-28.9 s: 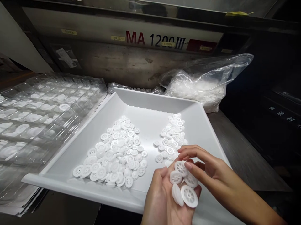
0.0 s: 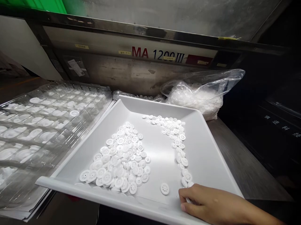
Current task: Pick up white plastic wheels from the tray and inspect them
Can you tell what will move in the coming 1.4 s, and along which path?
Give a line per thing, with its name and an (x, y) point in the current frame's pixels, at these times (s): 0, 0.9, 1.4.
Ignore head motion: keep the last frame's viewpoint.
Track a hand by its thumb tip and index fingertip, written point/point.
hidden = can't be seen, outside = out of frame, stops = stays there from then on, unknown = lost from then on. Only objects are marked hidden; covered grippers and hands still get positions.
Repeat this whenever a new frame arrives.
handful of white plastic wheels: hidden (183, 181) (162, 177)
right hand: (184, 205)/(188, 211) (171, 181)/(177, 185) (156, 176)/(158, 165)

